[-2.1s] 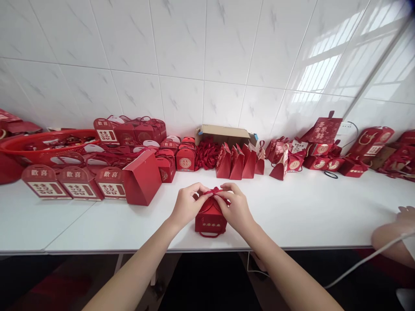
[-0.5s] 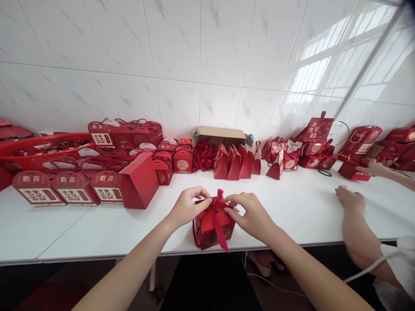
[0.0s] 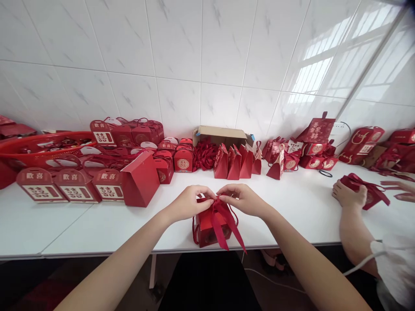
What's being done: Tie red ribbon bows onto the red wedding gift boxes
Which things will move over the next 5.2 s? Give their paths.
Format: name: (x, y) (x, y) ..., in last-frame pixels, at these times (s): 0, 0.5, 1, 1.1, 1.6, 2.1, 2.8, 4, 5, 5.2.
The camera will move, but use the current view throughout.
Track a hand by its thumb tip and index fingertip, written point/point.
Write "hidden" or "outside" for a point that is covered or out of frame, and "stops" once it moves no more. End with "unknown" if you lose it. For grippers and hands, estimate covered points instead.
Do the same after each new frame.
red satin ribbon bow: (218, 205) (215, 210) (215, 210) (214, 210) (212, 213) (212, 212) (211, 212) (209, 212) (212, 212) (212, 211)
left hand: (213, 200)/(217, 201) (211, 199)/(212, 202) (211, 201)/(212, 204) (210, 203)/(210, 204) (212, 206)/(206, 209) (210, 214)/(207, 208) (205, 211)/(209, 205) (202, 200)/(201, 206) (218, 208)/(213, 209) (218, 211)/(209, 211)
right hand: (220, 196)/(216, 197) (227, 212)/(209, 211) (231, 211)/(210, 213) (230, 211)/(209, 213) (232, 212)/(209, 217) (231, 212)/(209, 215) (231, 212)/(209, 216) (231, 211)/(209, 215) (229, 204)/(230, 207) (231, 203)/(234, 205)

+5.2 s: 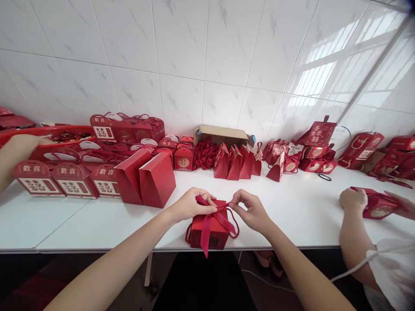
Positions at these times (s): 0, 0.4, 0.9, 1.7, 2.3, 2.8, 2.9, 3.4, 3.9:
small red gift box with rope handles: (209, 225) (210, 227) (210, 218) (208, 200) (207, 204) (208, 214) (213, 215) (319, 177) (319, 177)
red satin ribbon bow: (213, 211) (212, 211) (212, 208) (210, 207) (210, 210) (210, 210) (216, 211) (323, 170) (323, 170)
left hand: (218, 211)/(209, 211) (217, 207)/(209, 208) (216, 208)/(213, 211) (212, 208)/(208, 211) (212, 208)/(209, 210) (185, 209)/(183, 204) (185, 213)/(180, 205) (188, 215)/(186, 210) (189, 217)/(188, 213)
right hand: (231, 204)/(234, 206) (229, 205)/(224, 200) (223, 207)/(217, 207) (227, 203)/(223, 206) (228, 205)/(225, 208) (217, 242)/(229, 197) (221, 242)/(236, 197) (262, 214)/(262, 206) (199, 216)/(203, 202)

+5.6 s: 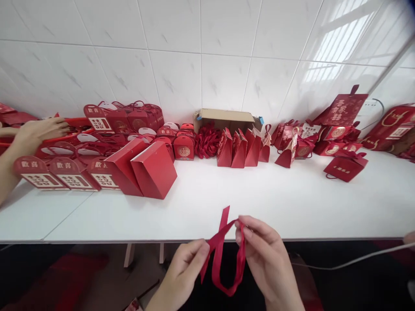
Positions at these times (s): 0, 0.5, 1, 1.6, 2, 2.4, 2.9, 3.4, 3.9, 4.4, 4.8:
red satin ribbon: (224, 246) (208, 241) (201, 298) (254, 243) (271, 241) (268, 213) (245, 211) (240, 210) (229, 209) (290, 210) (208, 200)
small red gift box with rope handles: (184, 147) (184, 147) (184, 147) (191, 143) (206, 168) (217, 211) (217, 215) (216, 215) (212, 219) (212, 215) (210, 222)
left hand: (209, 248)/(210, 273) (98, 234)/(90, 267) unknown
right hand: (241, 238)/(237, 227) (384, 253)/(351, 249) (224, 280)/(210, 245) (260, 241)/(255, 253) (281, 233)/(274, 243) (280, 214)/(277, 222) (257, 209)/(254, 217) (248, 208)/(246, 218) (231, 191)/(226, 187) (379, 191)/(354, 203) (212, 198)/(213, 211)

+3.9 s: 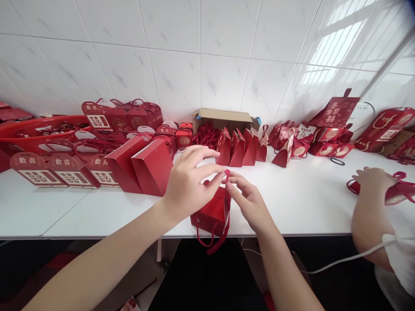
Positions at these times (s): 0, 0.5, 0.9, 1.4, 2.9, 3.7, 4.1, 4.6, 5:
red satin ribbon: (227, 203) (282, 199) (207, 195) (208, 207) (214, 198) (225, 199) (224, 197) (213, 193) (213, 193)
small red gift box with rope handles: (211, 212) (208, 210) (205, 218) (205, 215) (205, 212) (207, 210) stops
left hand: (220, 171)/(224, 173) (199, 191)/(196, 181) (188, 192)/(181, 178) (187, 185)/(188, 178) (186, 185)/(189, 187) (194, 193)/(187, 195) (188, 196)/(185, 197) (187, 204)/(192, 196) (167, 182)/(169, 178)
right hand: (229, 186)/(224, 183) (354, 179)/(333, 190) (210, 193)/(212, 205) (208, 198)/(208, 210) (233, 207)/(235, 199) (235, 195)/(241, 206) (238, 191)/(242, 191) (243, 197)/(228, 206) (255, 186)/(250, 182)

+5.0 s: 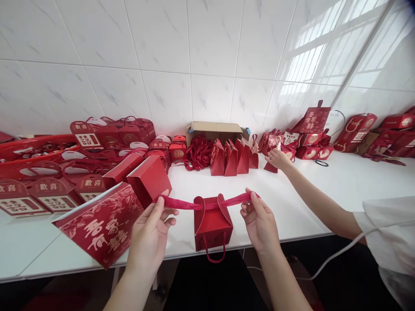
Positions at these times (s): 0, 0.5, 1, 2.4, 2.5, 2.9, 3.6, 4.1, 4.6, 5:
red satin ribbon: (213, 205) (214, 204) (226, 186) (214, 160) (214, 166) (208, 171) (214, 168) (214, 207) stops
small red gift box with rope handles: (213, 225) (213, 226) (211, 230) (214, 233) (214, 234) (213, 231) (215, 232) (212, 225) stops
left hand: (167, 198)/(168, 194) (162, 192)/(165, 189) (195, 163)/(193, 160) (220, 164)/(211, 142) (214, 164)/(210, 146) (208, 164)/(205, 159) (200, 161)/(199, 147) (156, 211)/(166, 206) (200, 206)/(193, 204) (202, 208)/(193, 209)
right hand: (252, 194)/(247, 191) (260, 183)/(253, 184) (236, 153)/(230, 156) (223, 158)/(217, 169) (221, 163)/(213, 172) (221, 171)/(209, 175) (234, 168)/(222, 167) (274, 204)/(274, 209) (228, 207)/(226, 204) (227, 208)/(236, 219)

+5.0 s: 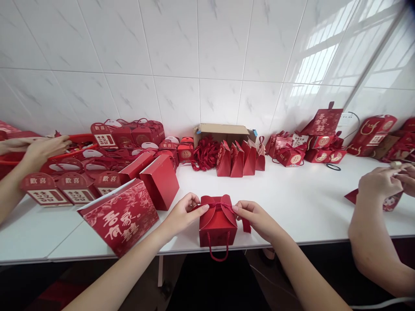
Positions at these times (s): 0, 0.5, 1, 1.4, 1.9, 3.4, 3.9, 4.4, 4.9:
left hand: (209, 205)/(199, 206) (207, 206)/(197, 213) (206, 208)/(188, 209) (206, 209)/(189, 208) (205, 211)/(185, 208) (207, 201)/(200, 199) (200, 201)/(196, 204) (209, 194)/(214, 195) (216, 176)/(217, 172)
right hand: (233, 207)/(241, 217) (237, 203)/(243, 214) (236, 207)/(244, 218) (237, 208)/(247, 219) (243, 207)/(253, 217) (221, 202)/(218, 205) (220, 202)/(218, 208) (218, 203)/(216, 206) (217, 201)/(217, 214)

